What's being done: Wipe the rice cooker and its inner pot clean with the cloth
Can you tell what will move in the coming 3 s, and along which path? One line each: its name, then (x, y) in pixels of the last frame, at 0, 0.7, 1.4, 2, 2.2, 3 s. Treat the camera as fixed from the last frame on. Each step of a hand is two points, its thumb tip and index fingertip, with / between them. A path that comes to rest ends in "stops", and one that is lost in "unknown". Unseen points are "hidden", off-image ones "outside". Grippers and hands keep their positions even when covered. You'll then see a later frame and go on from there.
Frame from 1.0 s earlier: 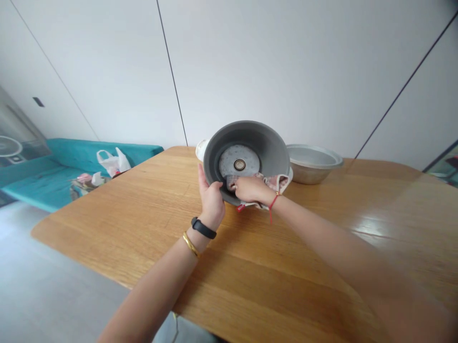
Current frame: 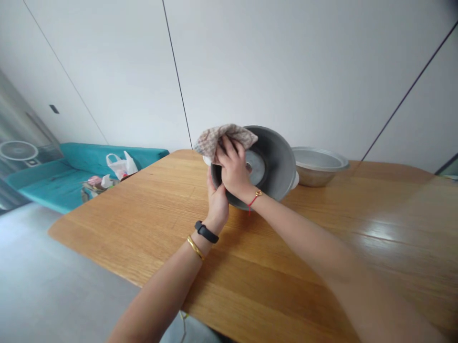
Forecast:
white rice cooker: (256, 167) (232, 164) (241, 164) (235, 162) (237, 162) (244, 160)
checkered cloth: (223, 139) (257, 139) (263, 181) (261, 162) (278, 157) (242, 171)
left hand: (229, 182)/(213, 164) (225, 189)/(206, 166) (221, 190)/(207, 168) (225, 166)/(210, 150) unknown
right hand: (222, 161)/(209, 146) (243, 154)/(234, 147) (248, 186)/(245, 188) (270, 169)/(266, 156) (285, 162)/(288, 153) (230, 184)/(222, 176)

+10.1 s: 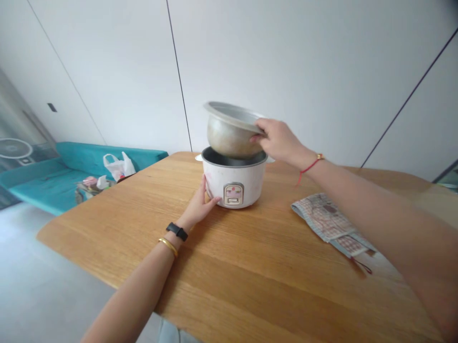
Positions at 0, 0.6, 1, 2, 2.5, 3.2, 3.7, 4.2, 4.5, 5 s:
white rice cooker: (234, 179) (234, 179) (235, 179) (308, 158) stops
metal inner pot: (236, 131) (231, 155) (236, 154) (314, 139) stops
right hand: (255, 137)/(252, 136) (236, 166)/(231, 161) (231, 178)/(233, 166) (309, 152)/(319, 145) (293, 180)/(306, 167) (263, 202)/(264, 193) (255, 212)/(253, 203) (262, 208)/(260, 202) stops

